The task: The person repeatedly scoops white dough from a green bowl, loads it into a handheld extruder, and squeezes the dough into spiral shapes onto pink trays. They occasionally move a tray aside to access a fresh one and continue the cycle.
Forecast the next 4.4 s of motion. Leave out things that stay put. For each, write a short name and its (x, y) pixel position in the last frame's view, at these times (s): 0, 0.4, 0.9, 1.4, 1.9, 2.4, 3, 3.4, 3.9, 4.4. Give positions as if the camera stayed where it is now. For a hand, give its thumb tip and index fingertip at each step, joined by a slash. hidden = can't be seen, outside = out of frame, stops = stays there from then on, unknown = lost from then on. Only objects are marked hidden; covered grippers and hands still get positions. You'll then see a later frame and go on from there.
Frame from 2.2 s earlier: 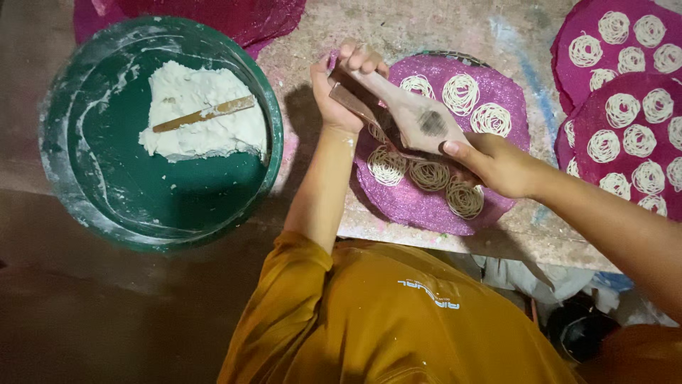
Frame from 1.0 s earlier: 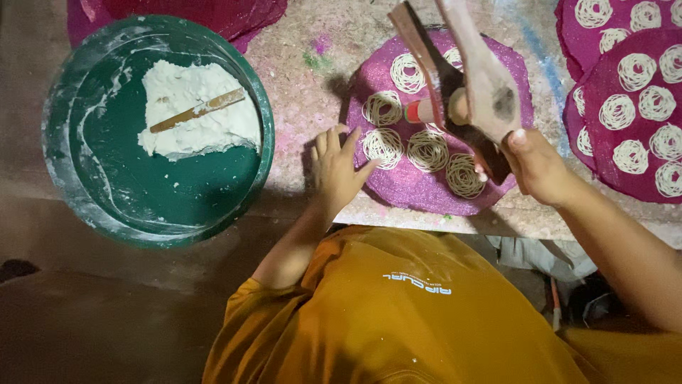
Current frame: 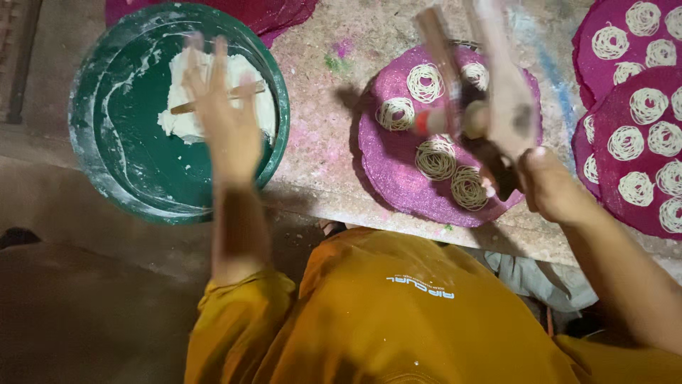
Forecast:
wooden dough extruder: (492, 112) (428, 135) (421, 127) (417, 121) (412, 113) (439, 112) (536, 157) (401, 66) (289, 71) (291, 92)
light purple mesh mat: (445, 137) (445, 137) (445, 137) (445, 137) (445, 137) (445, 137) (445, 137) (441, 138) (434, 147) (434, 147)
left hand: (266, 81)/(245, 52) (317, 78)/(346, 82) (317, 81)/(341, 92) (311, 69)/(339, 83) (358, 106)/(382, 118) (354, 134)/(352, 103) (349, 156)/(340, 131) (371, 174)/(373, 158) (349, 185)/(354, 172) (342, 181)/(350, 168)
right hand: (538, 147)/(493, 139) (461, 150)/(472, 183) (446, 142)/(464, 166) (442, 137)/(460, 163) (439, 134)/(444, 152) (469, 139)/(466, 164) (549, 194)/(511, 185) (401, 123)/(400, 140) (284, 107)/(308, 78) (309, 130)/(314, 90)

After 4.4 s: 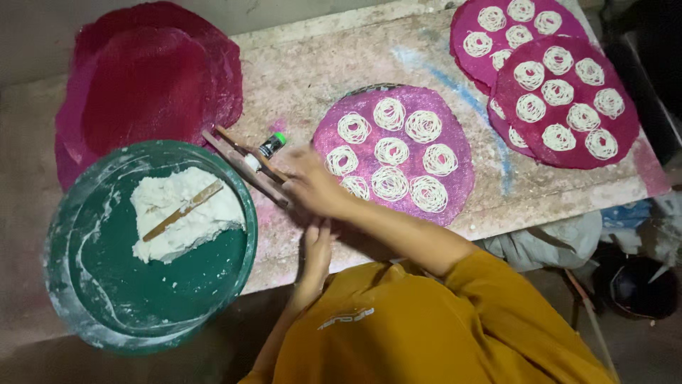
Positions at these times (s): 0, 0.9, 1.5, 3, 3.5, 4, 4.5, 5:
wooden dough extruder: (254, 163) (257, 162) (257, 162) (238, 148) (377, 79) (497, 86) (515, 97) (564, 120)
light purple mesh mat: (391, 158) (392, 156) (480, 136) (533, 156) stops
dark pink mesh mat: (146, 94) (146, 94) (146, 94) (146, 94) (140, 78) (136, 87) (227, 36) (384, 139)
left hand: (329, 221)/(331, 206) (330, 196)/(329, 194) (386, 155)/(385, 146) (219, 166)/(216, 155) (208, 78)/(181, 73) (178, 65)/(163, 62) (258, 47)/(255, 26) (399, 196)/(411, 180)
right hand: (283, 185)/(273, 150) (433, 90)/(446, 87) (572, 109)/(578, 103) (258, 178)/(252, 135) (381, 139)/(390, 105) (472, 150)/(483, 127) (485, 162)/(503, 127) (522, 182)/(544, 146)

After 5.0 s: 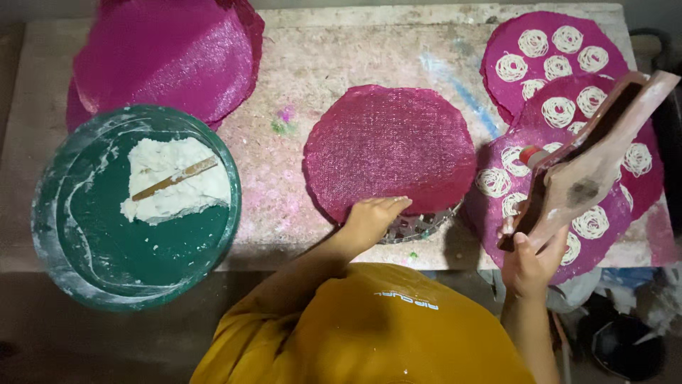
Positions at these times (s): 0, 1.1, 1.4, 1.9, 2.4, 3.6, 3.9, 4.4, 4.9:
wooden dough extruder: (578, 179) (352, 177) (366, 175) (366, 169) (369, 156) (123, 341) (68, 270) (58, 191) (36, 226)
left hand: (391, 214)/(407, 200) (268, 140)/(296, 151) (284, 141)/(309, 153) (284, 132)/(309, 147) (330, 151)/(358, 158) (170, 305)/(186, 286) (82, 269)/(101, 249) (141, 199)/(135, 189) (123, 197)/(80, 185)
right hand: (517, 233)/(550, 200) (389, 186)/(416, 211) (398, 181)/(416, 197) (402, 175)/(421, 189) (404, 165)/(417, 178) (205, 293)/(229, 276) (215, 201)/(214, 184) (129, 164)/(99, 135) (109, 193)/(69, 197)

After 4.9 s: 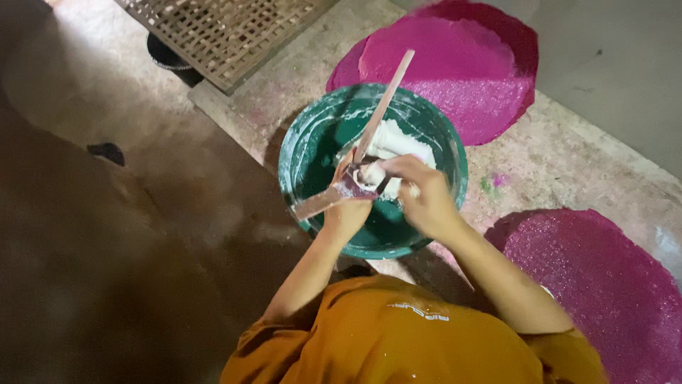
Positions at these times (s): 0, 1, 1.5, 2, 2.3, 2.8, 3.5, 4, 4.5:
wooden dough extruder: (357, 176) (259, 116) (319, 93) (308, 209) (307, 204) (306, 209) (307, 208) (304, 201) (303, 191)
green plastic bowl: (373, 171) (367, 180) (376, 188) stops
flat wooden spatula: (391, 182) (391, 182) (380, 215) (444, 194) (454, 205) (453, 212) (457, 212) hidden hidden
lump of white dough: (400, 149) (387, 202) (380, 222) stops
left hand: (378, 181)/(371, 156) (277, 137)/(279, 133) (337, 110)/(334, 110) (330, 213)/(311, 188) (329, 202)/(310, 179) (325, 208)/(309, 185) (329, 210)/(314, 190) (329, 203)/(310, 183) (326, 197)/(307, 176)
right hand: (398, 183)/(378, 167) (433, 254)/(429, 238) (371, 240)/(366, 230) (461, 202)/(457, 196) (395, 214)/(380, 192) (349, 249)/(345, 238) (343, 200)/(342, 181) (447, 212)/(451, 209) (378, 229)/(358, 213)

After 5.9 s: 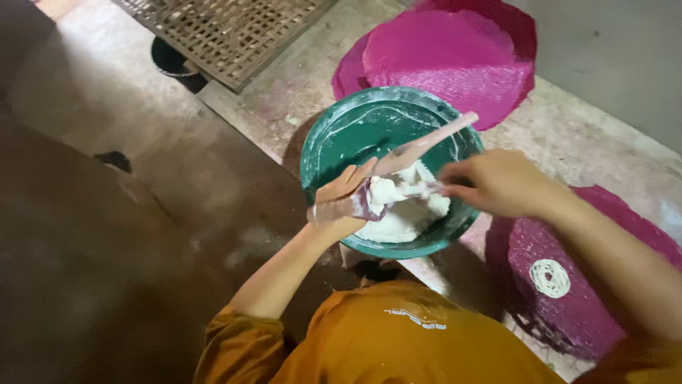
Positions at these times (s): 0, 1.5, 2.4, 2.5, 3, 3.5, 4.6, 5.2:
wooden dough extruder: (368, 190) (342, 139) (551, 314) (564, 322) (661, 326) outside (599, 308) (605, 307)
dark pink mesh mat: (586, 272) (586, 272) (586, 272) (586, 272) (586, 272) (577, 302) (654, 306) (654, 306)
flat wooden spatula: (418, 191) (373, 177) (370, 236) stops
left hand: (377, 197)/(379, 173) (344, 154)/(319, 118) (515, 326)/(545, 308) (539, 350)/(570, 333) (568, 288)/(602, 251) (501, 288)/(499, 276) (549, 216)/(556, 228) (549, 214)/(560, 229)
right hand: (448, 194)/(445, 185) (397, 201)/(387, 181) (614, 377)/(641, 363) (622, 381)/(646, 369) outside/(639, 365) outside (627, 355)/outside (627, 351)/outside

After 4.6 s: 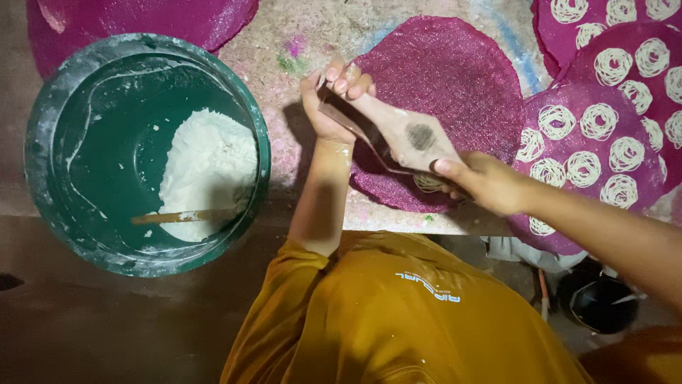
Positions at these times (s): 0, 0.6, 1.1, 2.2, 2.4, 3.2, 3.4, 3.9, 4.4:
wooden dough extruder: (405, 137) (408, 133) (425, 119) (371, 83) (382, 85) (380, 63) (387, 61) (436, 44) (486, 49)
left hand: (314, 76)/(328, 84) (315, 73)/(331, 83) (373, 95)/(397, 102) (264, 36)/(292, 47) (282, 43)/(304, 56) (290, 14)/(322, 17) (325, 53)/(357, 69) (330, 110)/(328, 75) (365, 143)/(379, 101)
right hand: (442, 164)/(451, 191) (442, 159)/(462, 193) (461, 147)/(462, 161) (406, 98)/(428, 132) (417, 96)/(439, 131) (415, 76)/(432, 105) (425, 74)/(436, 101) (473, 68)/(467, 103) (537, 85)/(486, 110)

